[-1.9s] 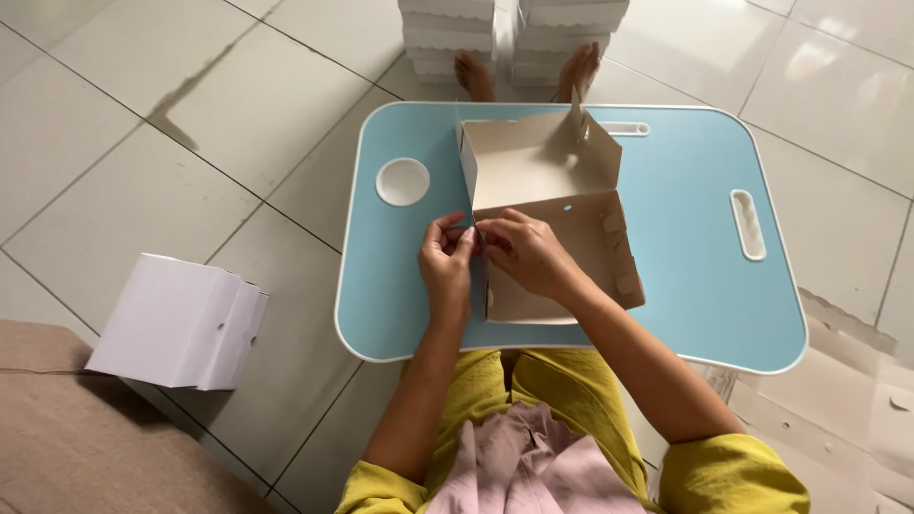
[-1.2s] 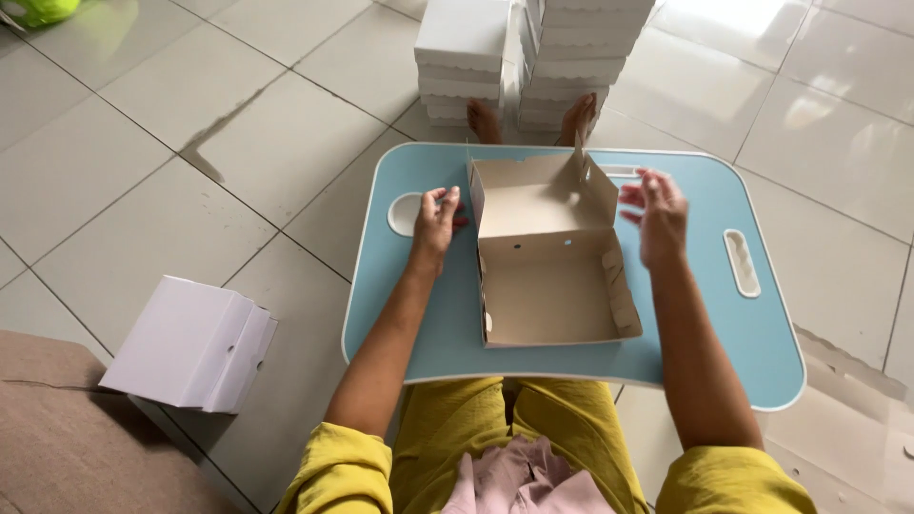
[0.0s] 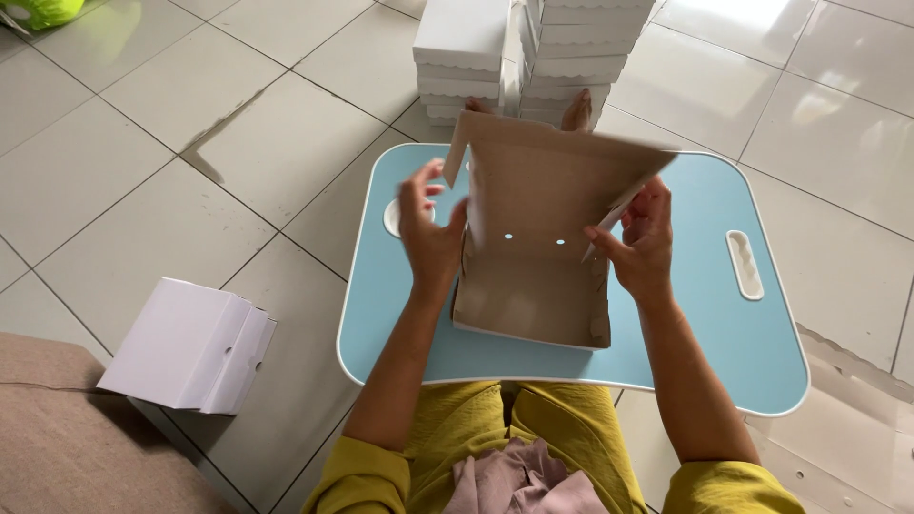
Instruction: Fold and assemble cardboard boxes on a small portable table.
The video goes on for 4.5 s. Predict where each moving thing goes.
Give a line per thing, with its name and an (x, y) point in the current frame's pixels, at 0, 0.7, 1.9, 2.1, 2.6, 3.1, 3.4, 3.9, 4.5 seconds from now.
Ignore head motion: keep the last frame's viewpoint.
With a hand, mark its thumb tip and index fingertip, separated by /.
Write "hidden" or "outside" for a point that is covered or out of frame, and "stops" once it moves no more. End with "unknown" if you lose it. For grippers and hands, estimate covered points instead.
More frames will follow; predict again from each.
white cardboard box: (540, 236) (520, 261) (517, 239) (516, 240) (516, 236) (517, 236) (517, 237) (517, 235) (522, 242)
left hand: (473, 196)/(435, 162) (644, 245)/(645, 227) (587, 239)/(594, 242) (594, 237)/(600, 245) (590, 233)/(597, 243) (595, 238)/(606, 237) (593, 244)/(607, 235) (595, 242)/(605, 233) (602, 260)/(625, 231)
right hand: (588, 231)/(633, 173) (589, 264)/(629, 197) (613, 243)/(621, 242) (605, 240)/(625, 242) (604, 238)/(653, 231) (610, 234)/(634, 235) (609, 235)/(635, 235) (615, 238)/(628, 237) (603, 239)/(630, 221)

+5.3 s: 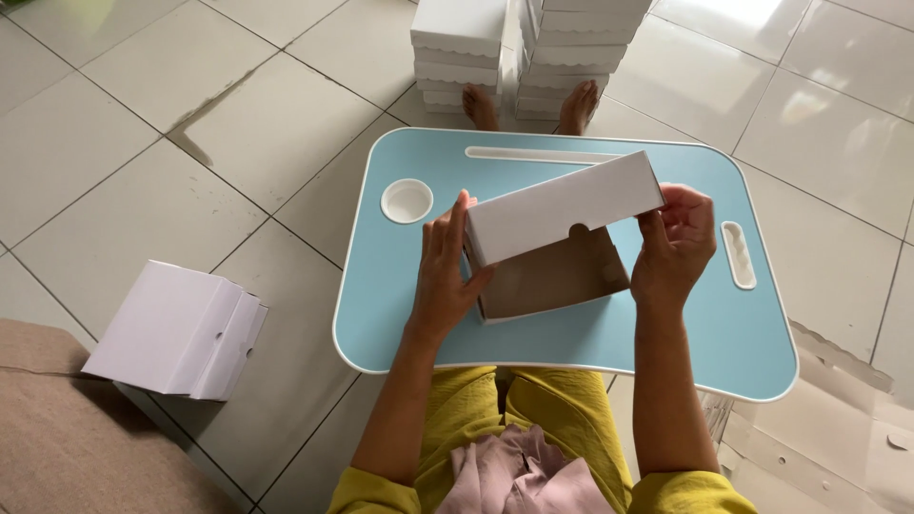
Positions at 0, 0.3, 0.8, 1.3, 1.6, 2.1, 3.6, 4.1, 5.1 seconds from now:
white cardboard box: (557, 240) (558, 240) (557, 228) (536, 226) (566, 229) (569, 231) (574, 239) (552, 238) (547, 222)
left hand: (498, 257)/(460, 194) (507, 257)/(470, 195) (471, 268)/(484, 226) (453, 253)/(470, 230) (491, 248)/(490, 244) (494, 244)/(493, 245) (507, 241)/(493, 170) (482, 194)/(479, 151) (470, 193)/(472, 186)
right hand: (643, 203)/(661, 196) (541, 286)/(567, 264) (511, 248)/(528, 267) (528, 226)/(527, 233) (515, 244)/(520, 256) (516, 255)/(513, 263) (536, 257)/(534, 247) (652, 268)/(670, 182) (618, 198)/(632, 236)

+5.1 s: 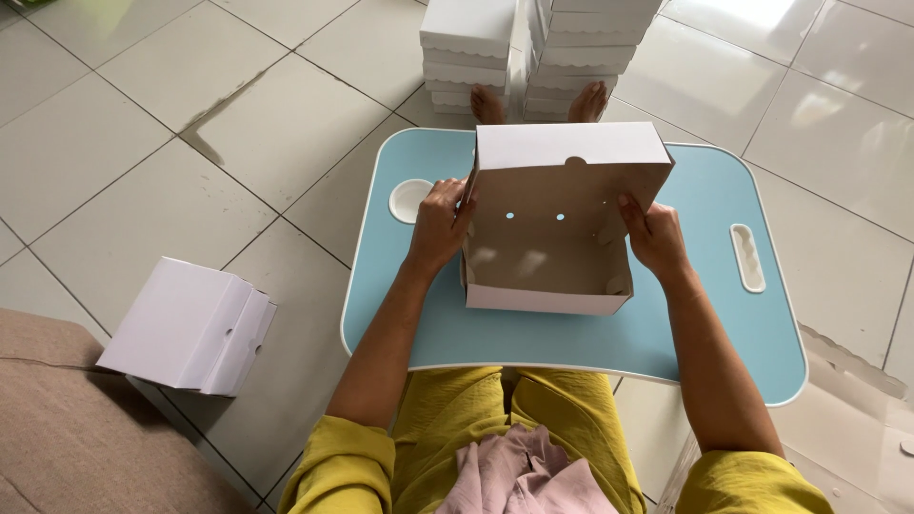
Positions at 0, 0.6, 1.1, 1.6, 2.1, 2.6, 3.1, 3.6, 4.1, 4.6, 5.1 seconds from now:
white cardboard box: (554, 221) (551, 218) (549, 219) (552, 244) (549, 245) (551, 247) (557, 246) (547, 246) (546, 246) (420, 244) (109, 307)
left hand: (477, 192)/(480, 185) (468, 186)/(467, 197) (471, 193)/(475, 165) (475, 200)/(481, 193) (475, 212)/(492, 181) (430, 205)/(464, 161) (523, 236)/(530, 187) (533, 275)/(534, 232) (526, 283)/(506, 225) (406, 292)/(334, 248) (141, 362)/(63, 371)
right hand: (625, 198)/(639, 235) (601, 244)/(610, 231) (621, 210)/(611, 223) (628, 219)/(628, 230) (607, 248)/(604, 187) (652, 220)/(634, 168) (611, 245)/(613, 195) (577, 275)/(577, 234) (592, 268)/(601, 234) (484, 257)/(497, 228) (198, 280)/(174, 275)

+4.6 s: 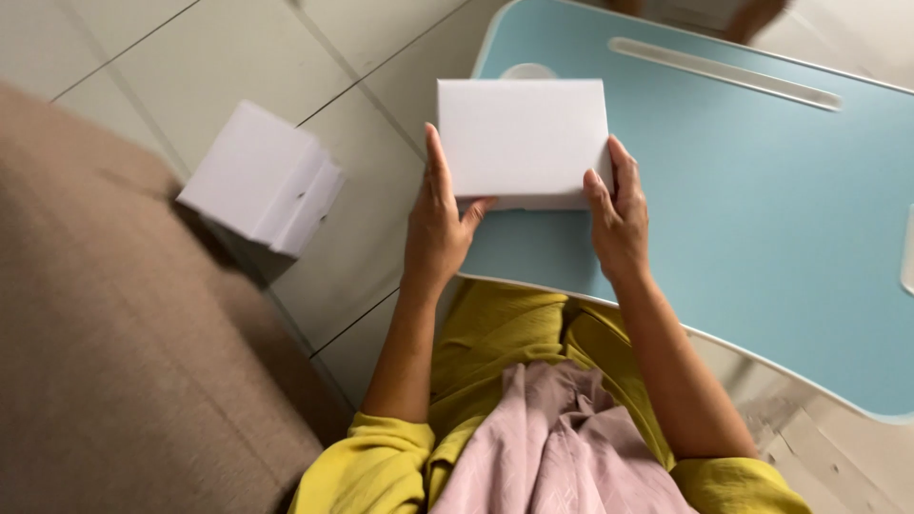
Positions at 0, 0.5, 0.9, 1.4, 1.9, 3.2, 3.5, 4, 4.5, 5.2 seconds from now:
white cardboard box: (523, 143) (204, 168) (222, 194) (211, 156) stops
flat cardboard box blank: (814, 464) (814, 464) (814, 464) (814, 464) (814, 464) outside outside outside outside (737, 179)
left hand: (496, 196)/(429, 128) (214, 214)/(141, 208) (229, 235)/(172, 230) (541, 249)/(545, 213) (722, 237)/(739, 199) (753, 195)/(762, 147) (748, 193)/(759, 148) (742, 193)/(751, 146) (656, 116)/(680, 117) (558, 334)/(594, 267)
right hand: (595, 173)/(617, 141) (272, 138)/(248, 127) (272, 159)/(250, 151) (564, 183)/(578, 154) (734, 227)/(764, 207) (761, 404)/(810, 420) (802, 436)/(776, 430) outside (698, 175)/(708, 180) (656, 343)/(695, 280)

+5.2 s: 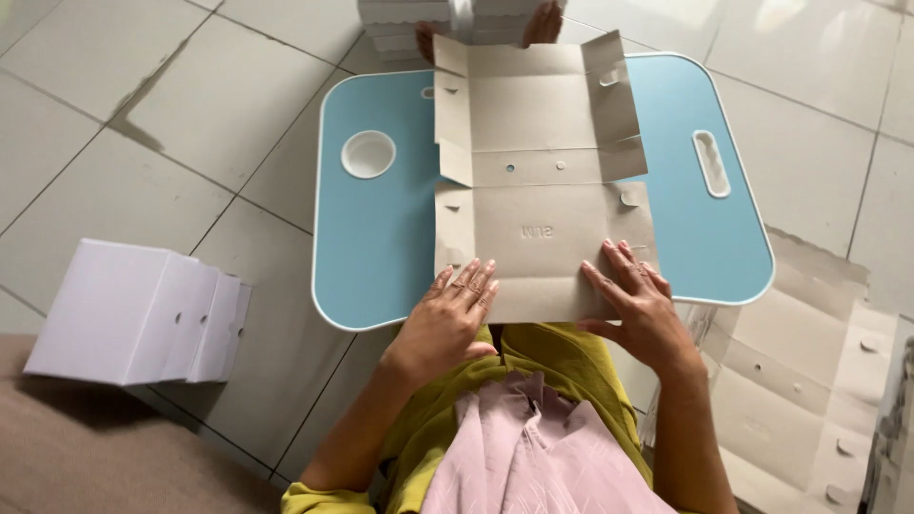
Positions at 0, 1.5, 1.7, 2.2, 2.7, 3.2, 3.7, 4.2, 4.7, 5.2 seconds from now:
flat cardboard box blank: (540, 178) (485, 189) (482, 191) (487, 189) (493, 197) (501, 190) (499, 171) (500, 169) (487, 168) (483, 161)
left hand: (493, 358)/(497, 286) (513, 324)/(509, 276) (499, 317)/(499, 272) (505, 317)/(501, 261) (424, 324)/(450, 278) (412, 265)/(420, 254) (397, 204)/(399, 211) (505, 237)/(509, 184) (519, 245)/(510, 192) (517, 246)/(510, 194)
right hand: (578, 332)/(583, 265) (515, 302)/(520, 271) (509, 314)/(516, 274) (497, 332)/(515, 274) (587, 307)/(584, 270) (628, 247)/(622, 249) (608, 152)/(598, 169) (588, 167)/(611, 149) (514, 169)/(500, 141) (501, 105)/(510, 89)

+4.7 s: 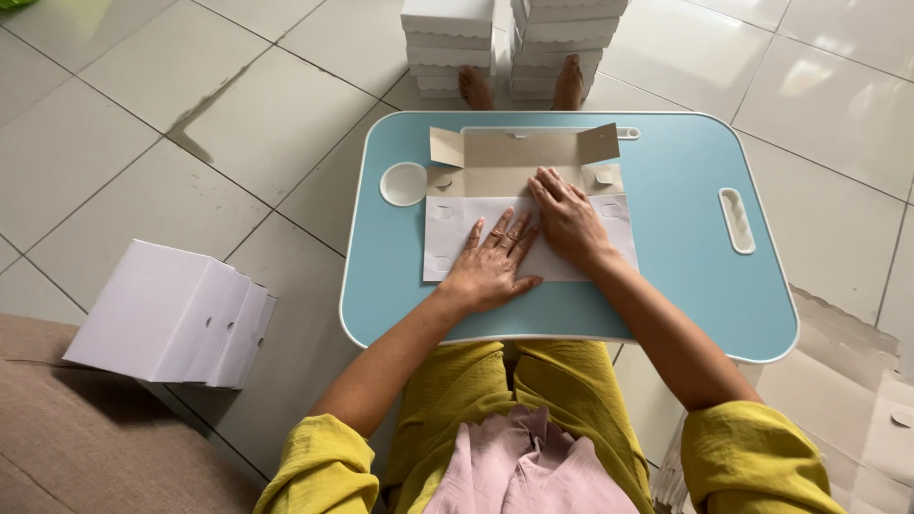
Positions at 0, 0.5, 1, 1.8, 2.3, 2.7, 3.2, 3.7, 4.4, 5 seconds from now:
flat cardboard box blank: (526, 207) (522, 210) (524, 211) (519, 224) (527, 229) (529, 223) stops
left hand: (543, 280)/(537, 229) (541, 281)/(537, 231) (542, 279)/(537, 231) (443, 193)/(438, 194) (494, 179)/(496, 154) (522, 207)/(523, 176) (482, 197)/(476, 166) (486, 202)/(486, 168) (534, 201)/(532, 166) (467, 193)/(463, 160)
right hand: (543, 207)/(531, 180) (534, 147)/(543, 132) (533, 148)/(558, 136) (561, 182)/(562, 183) (560, 191)/(549, 179) (530, 200)/(524, 174) (579, 186)/(593, 168) (509, 189)/(517, 166) (569, 177)/(581, 154) (476, 210)/(474, 180)

